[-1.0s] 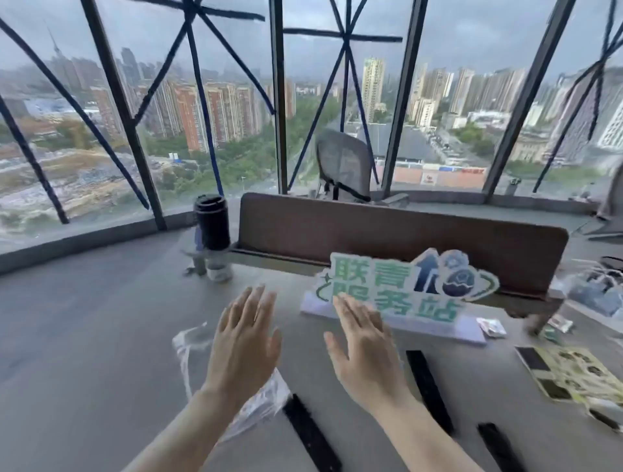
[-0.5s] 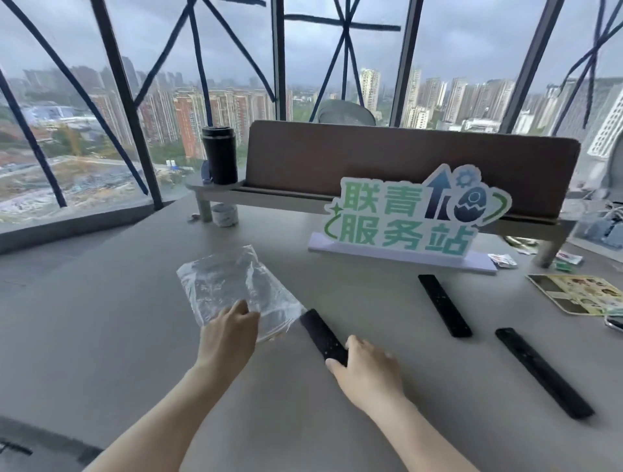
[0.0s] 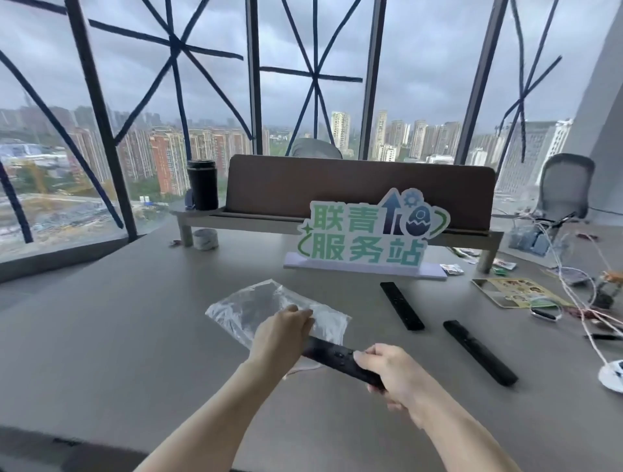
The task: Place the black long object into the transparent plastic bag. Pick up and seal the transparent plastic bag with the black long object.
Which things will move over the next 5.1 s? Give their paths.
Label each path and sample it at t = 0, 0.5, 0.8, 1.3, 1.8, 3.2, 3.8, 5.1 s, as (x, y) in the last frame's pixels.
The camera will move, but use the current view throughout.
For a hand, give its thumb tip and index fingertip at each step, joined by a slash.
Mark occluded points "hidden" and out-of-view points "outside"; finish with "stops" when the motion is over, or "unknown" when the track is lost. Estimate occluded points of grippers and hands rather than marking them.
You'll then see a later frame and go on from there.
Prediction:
transparent plastic zip bag: (275, 319) (313, 317) (316, 319) (327, 317) (324, 330) (321, 338) (381, 348) (436, 346)
long black remote control: (341, 359) (365, 344) (365, 344) (365, 344) (365, 344) hidden (358, 397) (394, 399)
long black remote control: (402, 306) (402, 306) (401, 303) (407, 365) (356, 333) hidden (350, 389) (390, 392)
long black remote control: (480, 352) (480, 352) (480, 352) (480, 352) (474, 350) (335, 329) (384, 371) (410, 395)
left hand: (310, 316)/(311, 317) (335, 314)/(338, 305) (331, 325)/(337, 318) (364, 306)/(368, 305) (356, 330)/(359, 325) (284, 368)/(302, 340) (321, 256)/(320, 238) (392, 224)/(391, 235)
right hand: (358, 355)/(363, 370) (434, 327)/(433, 334) (408, 319)/(418, 325) (446, 374)/(449, 391) (494, 360)/(502, 358) (380, 339)/(374, 338) (438, 238)/(429, 246) (399, 225)/(401, 233)

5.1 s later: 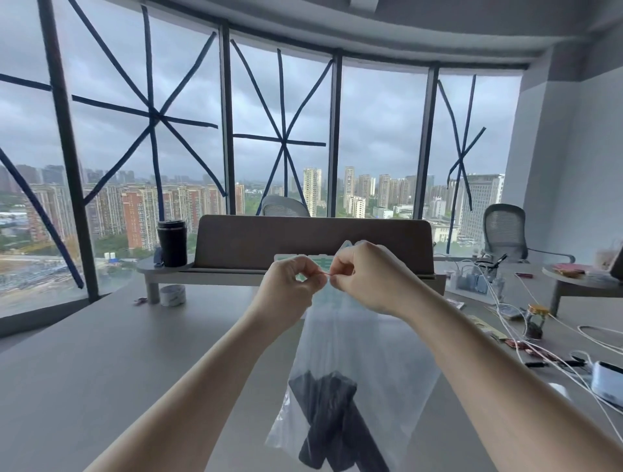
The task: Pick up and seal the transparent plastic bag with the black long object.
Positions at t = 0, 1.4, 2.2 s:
transparent plastic zip bag: (346, 370) (280, 353) (195, 325)
long black remote control: (319, 420) (259, 401) hidden
long black remote control: (325, 420) (260, 399) hidden
long black remote control: (358, 433) (297, 410) hidden
left hand: (324, 275)/(321, 284) (223, 269)/(223, 274) (146, 321)/(155, 323)
right hand: (329, 276)/(330, 282) (337, 272)/(346, 282) (223, 335)/(226, 339)

